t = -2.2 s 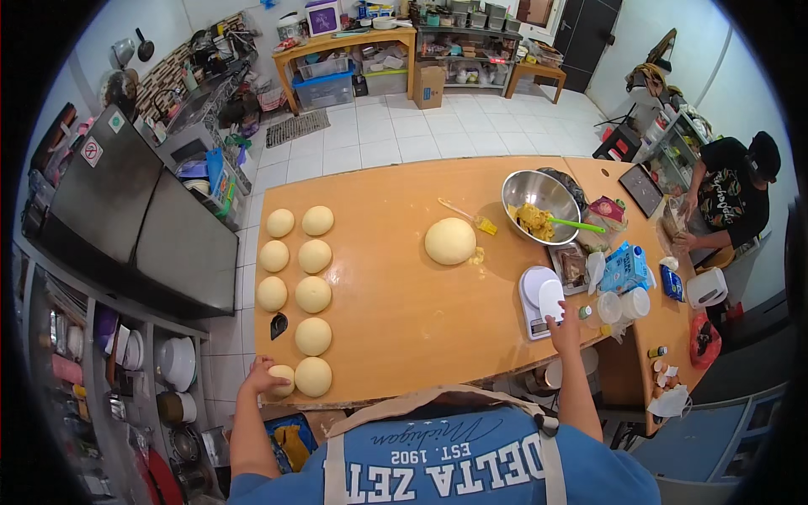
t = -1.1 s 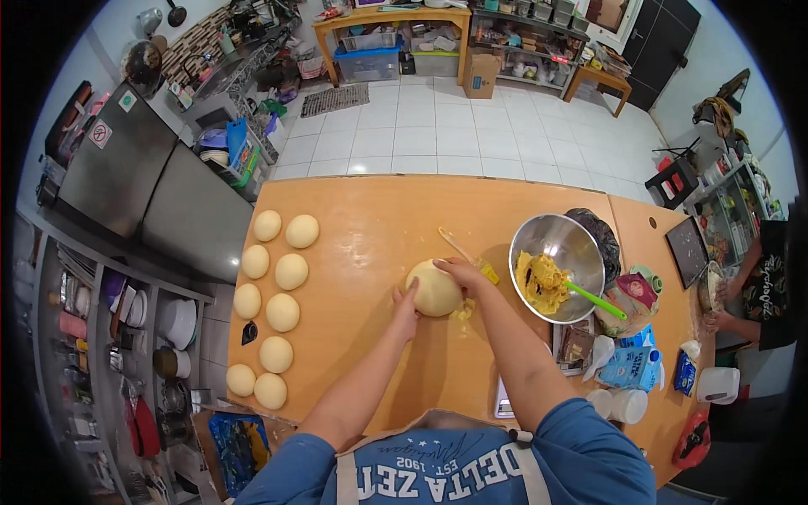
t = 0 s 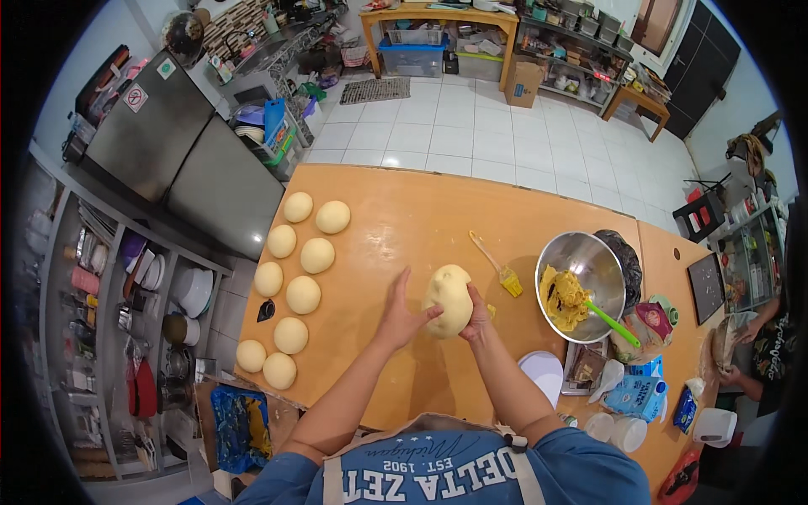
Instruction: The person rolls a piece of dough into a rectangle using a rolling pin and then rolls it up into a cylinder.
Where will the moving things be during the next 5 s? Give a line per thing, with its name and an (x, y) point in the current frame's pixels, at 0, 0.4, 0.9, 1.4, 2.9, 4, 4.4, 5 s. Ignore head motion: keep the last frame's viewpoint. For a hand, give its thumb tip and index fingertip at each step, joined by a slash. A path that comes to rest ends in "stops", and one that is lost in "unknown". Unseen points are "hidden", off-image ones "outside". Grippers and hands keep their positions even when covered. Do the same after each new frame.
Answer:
large dough ball: (448, 300) (409, 304) (443, 301) (515, 220) (518, 232) stops
small piece of dough: (251, 356) (251, 356) (251, 356) (251, 356) (268, 343) (254, 354) stops
left hand: (443, 306)/(420, 277) (382, 292)/(405, 287) (409, 288)/(388, 249) (402, 377)/(392, 352) (283, 341)/(257, 330) (258, 342)/(244, 330) (289, 468)/(279, 460) outside
right hand: (468, 282)/(443, 278) (421, 288)/(441, 247) (467, 290)/(441, 281) (526, 213)/(532, 224) (444, 404)/(457, 377) (432, 404)/(439, 379) (354, 410)/(340, 399) (299, 476)/(293, 475)

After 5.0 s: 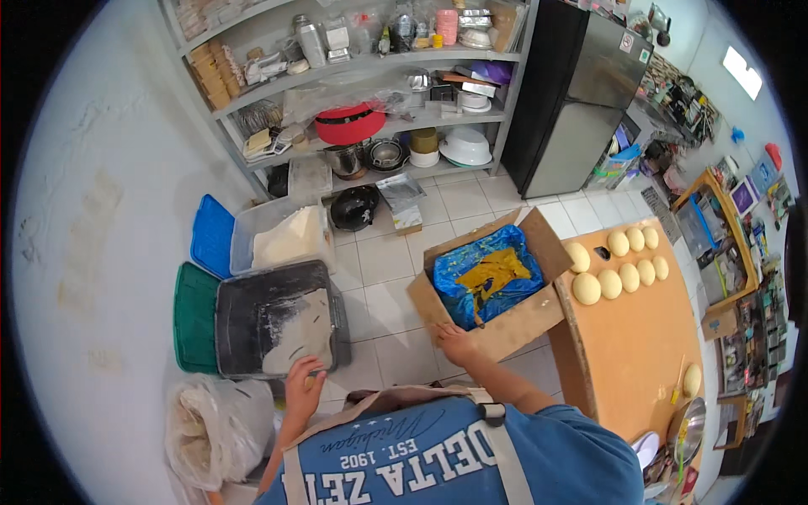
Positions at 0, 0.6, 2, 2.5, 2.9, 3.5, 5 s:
left hand: (327, 376)/(324, 366) (280, 292)/(278, 283) (468, 147)/(472, 148) (547, 142)/(545, 142) (592, 140)/(589, 139) (646, 158)/(650, 156) (626, 149)/(621, 146)
right hand: (441, 346)/(432, 338) (392, 303)/(397, 295) (496, 205)/(506, 210) (556, 144)/(560, 145) (602, 157)/(601, 159) (658, 167)/(663, 168) (681, 175)/(681, 181)

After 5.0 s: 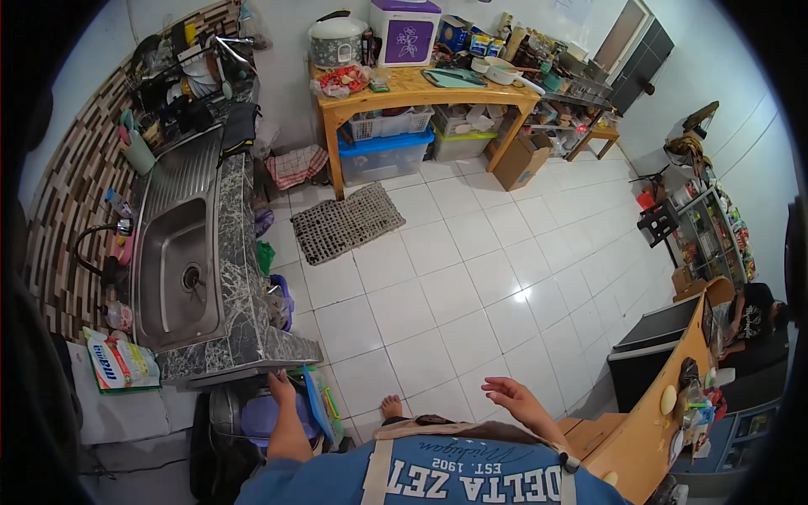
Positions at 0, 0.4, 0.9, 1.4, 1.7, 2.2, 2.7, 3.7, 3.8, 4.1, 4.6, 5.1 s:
metal rolling pin: hidden (237, 367) (576, 459) outside outside outside outside hidden hidden hidden hidden outside
left hand: (284, 368)/(271, 368) (241, 350)/(243, 357) (596, 431)/(576, 446) outside outside outside outside outside outside outside outside outside
right hand: (490, 395)/(485, 381) (493, 404)/(488, 389) (563, 462)/(569, 457) outside outside outside outside unknown

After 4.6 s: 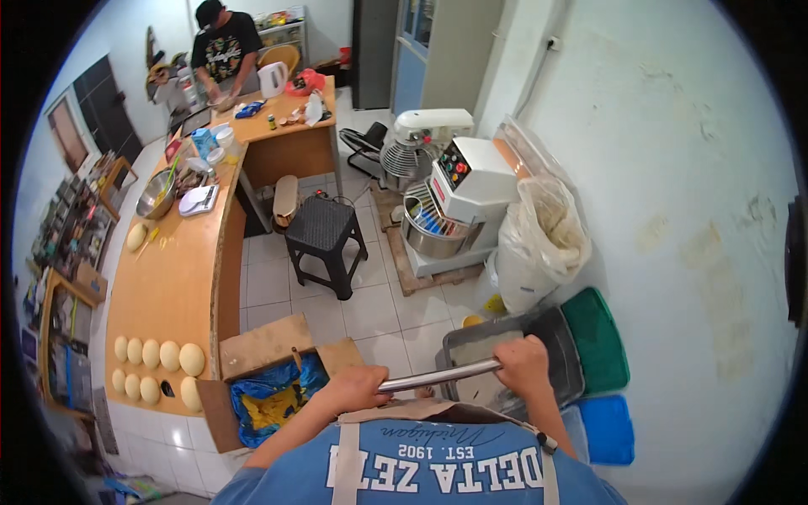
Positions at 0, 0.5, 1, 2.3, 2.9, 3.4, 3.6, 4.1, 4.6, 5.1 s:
small piece of dough: (192, 394) (192, 394) (192, 394) (192, 394) (192, 394) (192, 394) (192, 394) (218, 419) (225, 421) (212, 407)
metal rolling pin: (439, 376) (389, 339) (359, 313) (327, 195) (266, 230) (216, 257) (195, 260) stops
left hand: (389, 396)/(380, 383) (369, 384)/(354, 382) (339, 358)/(329, 355) (316, 224)/(306, 232) (267, 261)/(263, 272) (223, 280)/(213, 293) (183, 289)/(169, 303) (210, 418)/(217, 450) (210, 415)/(216, 440) (207, 398)/(210, 409)
right hand: (497, 360)/(499, 357) (425, 295)/(425, 291) (388, 271)/(387, 265) (350, 168)/(348, 163) (276, 199)/(274, 195) (223, 226)/(217, 222) (211, 228)/(209, 222) (212, 244)/(214, 239) (221, 243)/(221, 237) (219, 243)/(221, 234)

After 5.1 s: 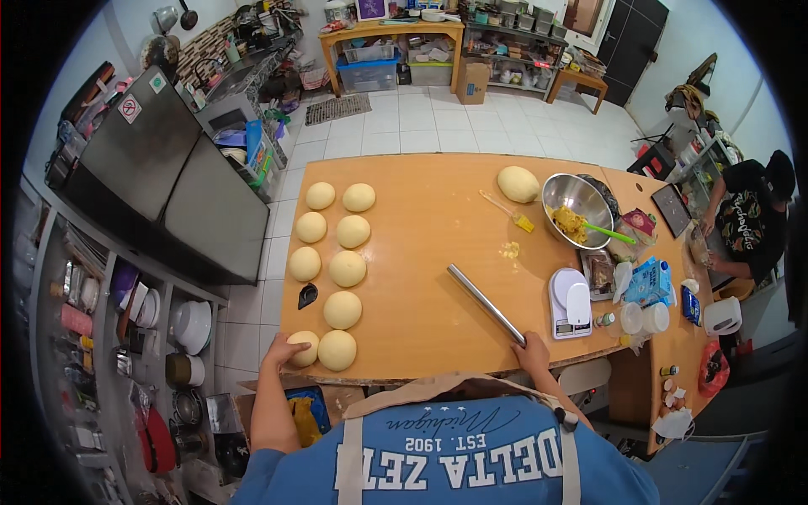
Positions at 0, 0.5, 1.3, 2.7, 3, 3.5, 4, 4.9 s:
small piece of dough: (302, 348) (285, 344) (456, 333) (456, 322) stops
metal rolling pin: (487, 306) (491, 303) (502, 310) (468, 319) (466, 334) (465, 336) (468, 358) (459, 300)
left hand: (310, 345)/(304, 337) (284, 343)/(271, 327) (456, 336)/(470, 321) (437, 295)/(423, 275) (438, 330)/(425, 306) (433, 312)/(420, 288) (435, 364)/(426, 340) (426, 274)/(416, 256)
right hand: (513, 345)/(525, 345) (513, 343)/(526, 343) (522, 354)/(531, 355) (495, 304)/(503, 285) (496, 328)/(503, 304) (495, 320)/(504, 295) (504, 361)/(504, 344) (492, 274)/(496, 254)

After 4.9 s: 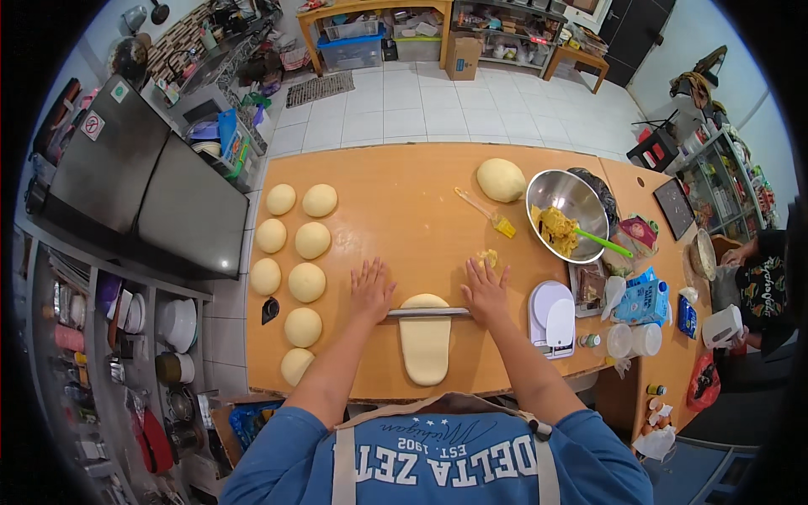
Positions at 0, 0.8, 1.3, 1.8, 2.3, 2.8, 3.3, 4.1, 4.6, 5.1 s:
metal rolling pin: (429, 312) (434, 294) (433, 294) (429, 286) (428, 314) (434, 344) (433, 349) (432, 369) (438, 376) (430, 315)
right hand: (466, 285)/(472, 261) (458, 281)/(462, 257) (462, 294)/(469, 280) (462, 283)/(472, 285) (461, 299)/(467, 274) (463, 355)/(472, 326) (466, 340)/(478, 312) (464, 361)/(474, 334) (475, 380)/(473, 368) (460, 293)/(467, 269)

